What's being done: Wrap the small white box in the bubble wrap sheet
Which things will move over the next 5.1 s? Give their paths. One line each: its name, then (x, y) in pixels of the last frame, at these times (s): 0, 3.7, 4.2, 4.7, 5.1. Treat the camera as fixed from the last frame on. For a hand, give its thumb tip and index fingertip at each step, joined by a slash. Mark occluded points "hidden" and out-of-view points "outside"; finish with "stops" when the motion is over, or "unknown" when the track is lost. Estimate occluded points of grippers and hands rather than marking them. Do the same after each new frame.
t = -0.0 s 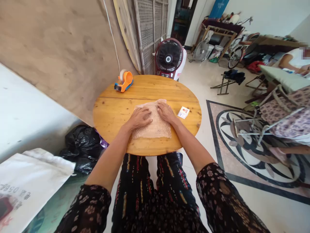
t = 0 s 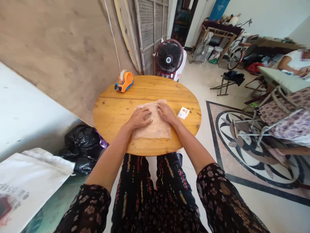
small white box: (184, 113) (152, 115) stops
right hand: (158, 109)/(156, 106) (154, 122)/(151, 109) stops

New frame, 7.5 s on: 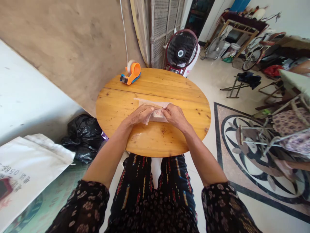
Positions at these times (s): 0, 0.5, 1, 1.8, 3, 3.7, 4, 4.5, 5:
left hand: (155, 109)/(160, 112) (158, 117)/(161, 111) (156, 113)/(157, 109) (153, 113)/(153, 114) (152, 113)/(151, 113) (151, 112)/(149, 112) (147, 112)/(142, 114) (148, 115)/(142, 113) (152, 115)/(146, 113)
right hand: (163, 111)/(163, 113) (161, 111)/(162, 112) (160, 110)/(163, 113) (161, 111)/(164, 113) (163, 108)/(166, 113) (157, 114)/(159, 114) (157, 114)/(158, 108) (157, 114)/(161, 102) (158, 115)/(160, 103)

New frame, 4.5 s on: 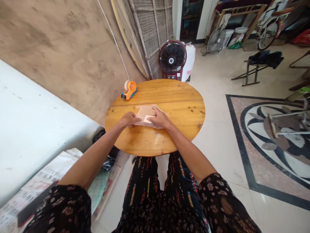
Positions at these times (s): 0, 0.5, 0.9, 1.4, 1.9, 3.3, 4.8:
pinkish bubble wrap sheet: (146, 116) (146, 116) (149, 115) (150, 116) (153, 118) (156, 120) (156, 119)
left hand: (141, 121)/(136, 120) (144, 120)/(139, 119) (146, 117)/(143, 116) (147, 120)/(147, 120) (150, 120)/(150, 123) (152, 120)/(150, 118) (153, 122)/(150, 118)
right hand: (148, 119)/(152, 108) (149, 119)/(152, 108) (148, 119)/(151, 109) (150, 119)/(150, 111) (152, 116)/(150, 114) (164, 126)/(165, 119) (164, 118)/(163, 120)

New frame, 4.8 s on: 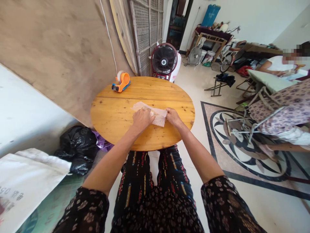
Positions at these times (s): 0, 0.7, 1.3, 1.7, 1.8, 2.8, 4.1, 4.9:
pinkish bubble wrap sheet: (155, 115) (155, 115) (155, 115) (153, 114) (152, 113) (148, 107) (149, 105) (151, 105)
left hand: (153, 117)/(149, 113) (153, 116)/(149, 112) (153, 118)/(149, 113) (153, 118)/(149, 112) (153, 118)/(149, 114) (148, 118)/(150, 119) (147, 113)/(148, 116) (147, 114)/(149, 114)
right hand: (163, 114)/(162, 116) (161, 115)/(162, 120) (159, 118)/(159, 119) (155, 114)/(156, 113) (154, 113)/(155, 112) (152, 111)/(151, 106) (152, 101)/(153, 95) (152, 100)/(154, 99)

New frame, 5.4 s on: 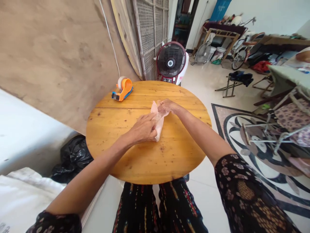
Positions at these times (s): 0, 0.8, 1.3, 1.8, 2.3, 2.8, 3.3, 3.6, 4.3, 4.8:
pinkish bubble wrap sheet: (158, 119) (157, 122) (157, 122) (155, 123) stops
left hand: (153, 131)/(153, 132) (154, 130)/(151, 129) (154, 129)/(151, 128) (155, 129)/(151, 128) (154, 129)/(151, 129) (154, 130)/(152, 130) (153, 130)/(152, 129) (154, 130)/(152, 129) (154, 131)/(155, 124) (155, 131)/(155, 124)
right hand: (157, 111)/(161, 109) (156, 110)/(159, 108) (164, 109)/(166, 108) (158, 108)/(158, 105) (157, 110)/(156, 108) (157, 115)/(154, 116) (158, 116)/(155, 117) (156, 117)/(155, 117) (159, 115)/(154, 117) (157, 143)/(155, 130)

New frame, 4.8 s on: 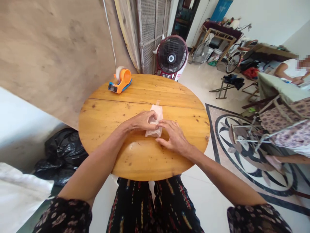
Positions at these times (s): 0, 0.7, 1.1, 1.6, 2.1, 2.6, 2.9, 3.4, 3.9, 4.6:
pinkish bubble wrap sheet: (155, 121) (155, 121) (154, 121) (155, 121) (156, 121) (156, 121) (156, 121) (159, 121) (157, 118) (155, 130)
left hand: (157, 127)/(156, 120) (157, 126)/(154, 123) (157, 125)/(154, 124) (156, 126)/(155, 124) (156, 126)/(155, 124) (156, 126)/(156, 124) (156, 126)/(158, 122) (156, 126)/(157, 127) (156, 127)/(157, 126) (154, 127)/(149, 120)
right hand: (158, 140)/(157, 127) (157, 138)/(154, 132) (159, 135)/(154, 130) (166, 116)/(164, 112) (158, 110)/(158, 108) (158, 108)/(157, 107) (157, 109)/(155, 107) unknown

